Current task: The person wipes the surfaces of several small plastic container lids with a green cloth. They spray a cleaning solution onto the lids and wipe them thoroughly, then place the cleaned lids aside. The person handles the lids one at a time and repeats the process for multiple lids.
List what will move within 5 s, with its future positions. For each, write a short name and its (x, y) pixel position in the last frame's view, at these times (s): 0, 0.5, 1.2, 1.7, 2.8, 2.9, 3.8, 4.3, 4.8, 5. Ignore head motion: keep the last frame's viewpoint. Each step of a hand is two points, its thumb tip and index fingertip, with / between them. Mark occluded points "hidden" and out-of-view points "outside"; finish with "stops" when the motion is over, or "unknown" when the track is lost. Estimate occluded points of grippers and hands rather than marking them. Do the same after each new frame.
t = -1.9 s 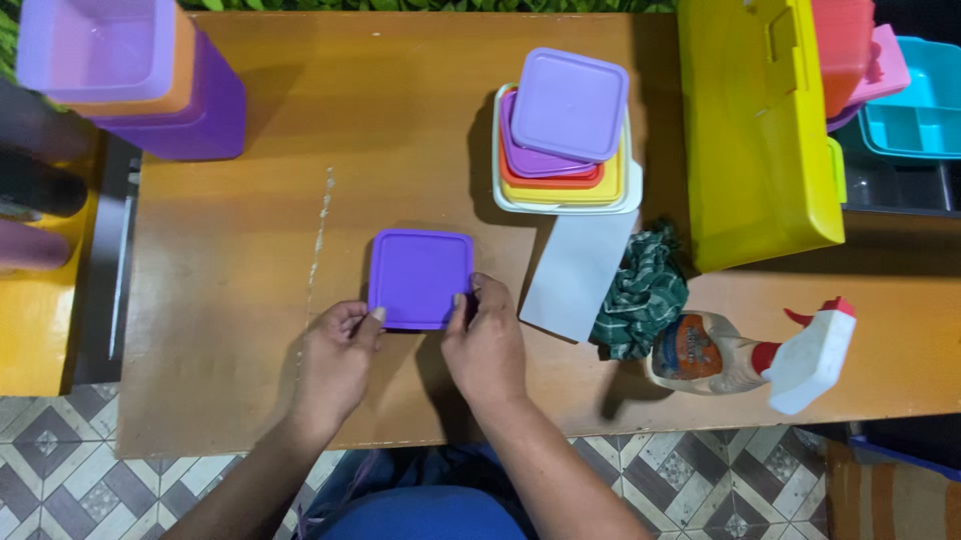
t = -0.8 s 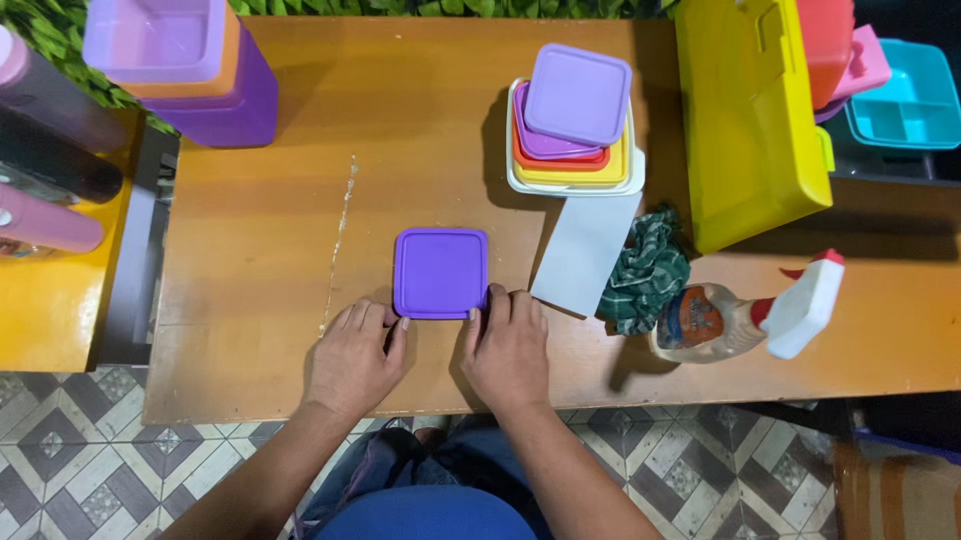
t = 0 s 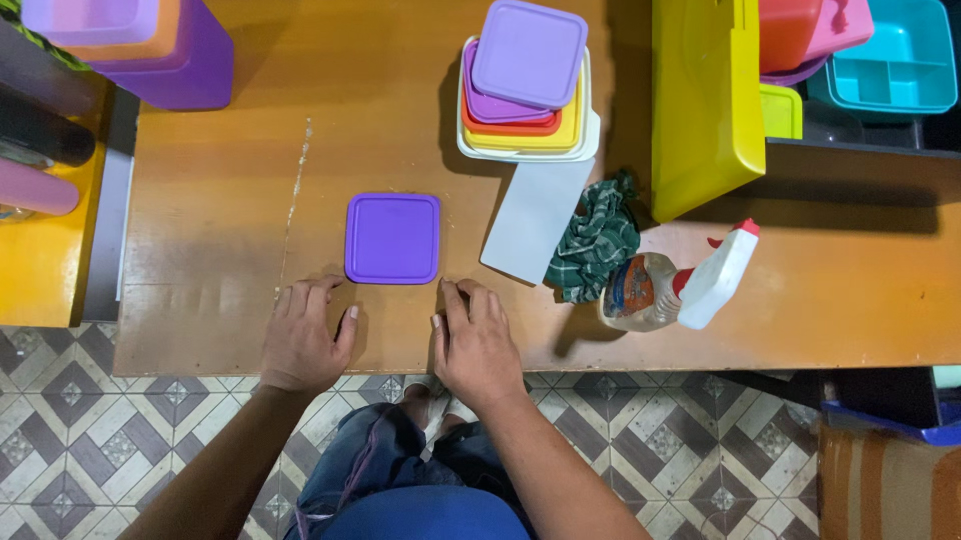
green checked cloth: (595, 240) (595, 240) (590, 242) (382, 330) (347, 329) (350, 329) (376, 306) (377, 318) (309, 298) (317, 330)
white flat rectangular lid: (536, 220) (536, 220) (536, 220) (536, 220) (621, 150) (639, 135) (594, 147) stops
spray bottle with white and red trigger: (670, 288) (670, 288) (670, 288) (670, 288) (670, 288) (670, 288) (670, 288) (670, 288) (651, 281) (525, 315)
left hand: (353, 313)/(334, 281) (353, 313)/(338, 277) (351, 315)/(335, 282) (389, 381)/(378, 323) (344, 335)/(346, 329) (345, 334)/(343, 323) (370, 302)/(342, 254) (372, 319)/(350, 284) (298, 297)/(269, 267) (305, 308)/(284, 312)
right hand: (438, 322)/(448, 281) (452, 322)/(464, 287) (552, 308)/(565, 302) (376, 365)/(381, 344) (613, 183)/(675, 139) (607, 173)/(672, 129) (482, 309)/(493, 271) (601, 364)/(633, 357) (615, 267)/(643, 221) (498, 335)/(498, 299)

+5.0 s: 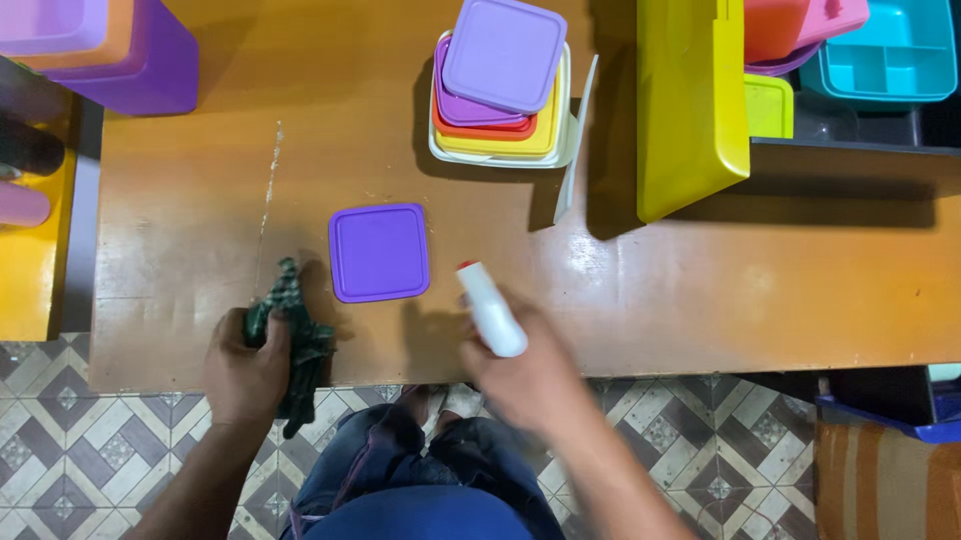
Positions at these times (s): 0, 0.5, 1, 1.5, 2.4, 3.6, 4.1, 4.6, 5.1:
dark purple square lid: (378, 252) (378, 252) (378, 252) (378, 252) (378, 252) (337, 243) (339, 246) (331, 251) (305, 253)
green checked cloth: (291, 337) (271, 335) (276, 339) (280, 342) (405, 274) (323, 272) (330, 276) (386, 228) (332, 215)
spray bottle with white and red trigger: (497, 322) (433, 353) (625, 310) (647, 289) (614, 291) stops
left hand: (279, 314)/(259, 318) (255, 324)/(226, 292) (253, 325)/(233, 300) (248, 324)/(234, 304) (336, 325)/(284, 218) (343, 314)/(313, 207) (349, 307)/(315, 200) (356, 320)/(316, 204) (360, 315)/(317, 209)
right hand: (471, 342)/(472, 305) (402, 344)/(403, 324) (600, 291)/(628, 237) (611, 304)/(692, 258) (423, 292)/(438, 249) (343, 310)/(339, 277) (344, 304)/(363, 286) (362, 263)/(386, 252) (338, 250)/(342, 212)

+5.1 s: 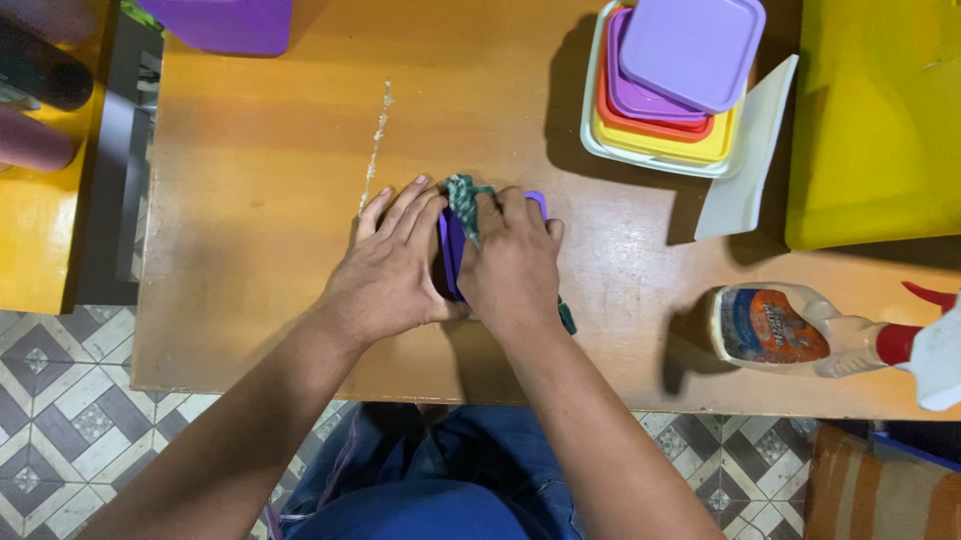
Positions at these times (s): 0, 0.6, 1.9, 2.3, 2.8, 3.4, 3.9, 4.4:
dark purple square lid: (453, 249) (494, 218) (455, 247) (519, 224) (477, 216) (480, 229) (481, 239) (457, 239)
green checked cloth: (467, 206) (454, 253) (480, 186) (435, 188) (431, 255) (462, 270) (485, 306) (494, 183)
left hand: (478, 320)/(438, 194) (468, 310)/(443, 193) (474, 328)/(440, 188) (450, 297)/(407, 166) (419, 284)/(407, 170) (437, 227)/(454, 209) (433, 226)/(448, 220) (473, 303)/(431, 182)
right hand: (468, 246)/(479, 203) (465, 291)/(456, 250) (479, 224)/(486, 179) (431, 234)/(444, 212) (446, 297)/(442, 278) (457, 321)/(445, 273) (505, 353)/(494, 306) (501, 220)/(515, 180)

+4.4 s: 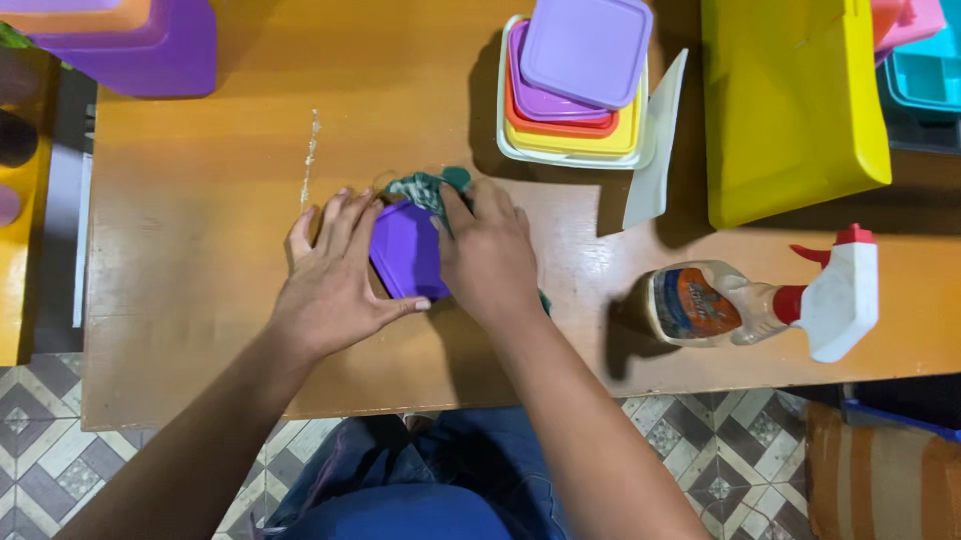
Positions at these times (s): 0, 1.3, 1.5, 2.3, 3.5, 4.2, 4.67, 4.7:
dark purple square lid: (414, 251) (412, 239) (425, 242) (412, 254) (453, 238) (434, 236) (422, 250) (424, 250)
green checked cloth: (429, 192) (431, 224) (447, 261) (442, 180) (354, 219) (363, 262) (474, 296) (492, 293)
left hand: (426, 310)/(371, 197) (425, 312)/(378, 200) (429, 312)/(374, 202) (430, 332)/(383, 204) (364, 317)/(342, 232) (386, 221)/(387, 192) (383, 221)/(385, 204) (382, 223)/(385, 205)
right hand: (441, 227)/(449, 187) (408, 244)/(437, 206) (444, 301)/(455, 240) (449, 206)/(447, 179) (364, 274)/(357, 234) (377, 304)/(366, 280) (471, 309)/(477, 290) (485, 300)/(494, 284)

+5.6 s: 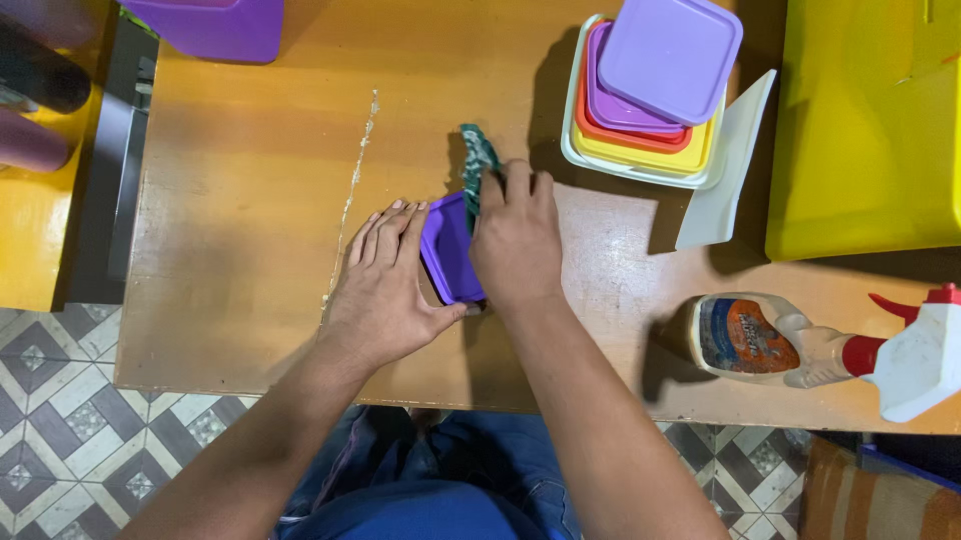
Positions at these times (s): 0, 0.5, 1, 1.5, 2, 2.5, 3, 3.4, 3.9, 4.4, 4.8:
dark purple square lid: (453, 249) (473, 243) (463, 241) (463, 254) (467, 245) (434, 247) (438, 240) (513, 231) (419, 233) (493, 218) (476, 224)
green checked cloth: (476, 168) (523, 284) (563, 345) (550, 343) (546, 332) (453, 190) (474, 231) (424, 226) (440, 213) (404, 215) (416, 276)
left hand: (465, 311)/(418, 203) (476, 314)/(418, 204) (451, 286)/(425, 250) (405, 256)/(401, 271) (472, 311)/(395, 216) (456, 320)/(395, 216) (458, 324)/(393, 216) (446, 317)/(395, 218) (463, 313)/(389, 221) (427, 306)/(383, 228) (400, 303)/(401, 217)
right hand: (493, 213)/(492, 177) (524, 298)/(533, 274) (582, 309)/(574, 308) (570, 306)/(566, 305) (577, 295)/(570, 287) (458, 233)/(455, 186) (477, 247)/(475, 219) (460, 243)/(457, 200) (455, 221)/(451, 193) (428, 262)/(419, 239) (441, 304)/(430, 276)

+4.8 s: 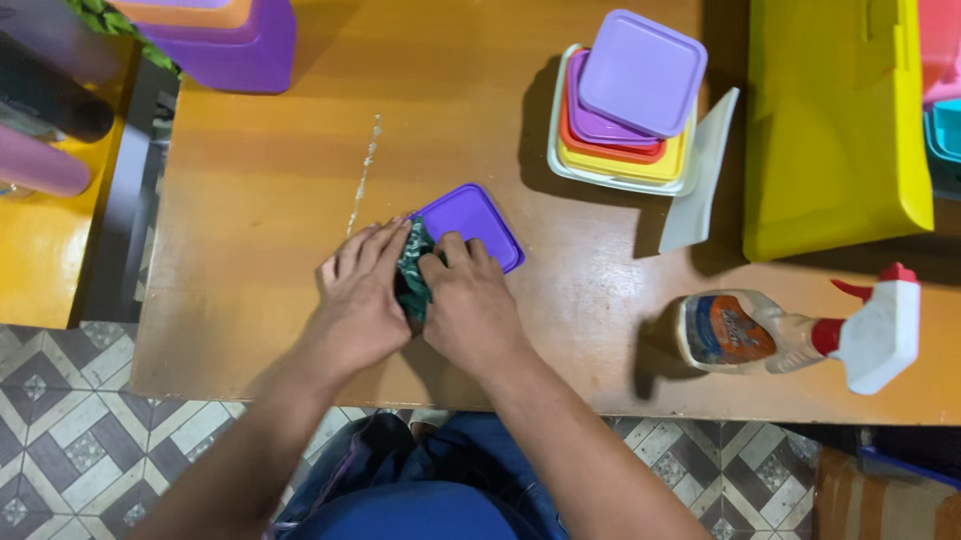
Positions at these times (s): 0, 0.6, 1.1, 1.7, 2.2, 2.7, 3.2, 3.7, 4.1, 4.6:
dark purple square lid: (471, 226) (460, 242) (516, 242) (447, 242) (466, 240) (439, 248) (439, 223) (446, 241) (445, 231) (450, 222)
green checked cloth: (414, 273) (515, 303) (413, 217) (479, 254) (476, 342) (484, 241) (469, 266) (487, 329) (485, 278) (433, 314)
left hand: (400, 301)/(401, 220) (444, 291)/(394, 217) (460, 306)/(403, 214) (453, 305)/(409, 219) (448, 296)/(410, 217) (431, 317)/(387, 226) (436, 285)/(396, 203) (450, 305)/(393, 233) (427, 298)/(395, 196) (411, 298)/(384, 193)
right hand: (439, 300)/(428, 273) (527, 299)/(529, 268) (445, 248)/(426, 211) (496, 256)/(499, 225) (491, 317)/(493, 300) (503, 244)/(507, 198) (485, 279)/(493, 251) (505, 309)/(517, 293) (506, 264)/(517, 238) (454, 320)/(459, 290)

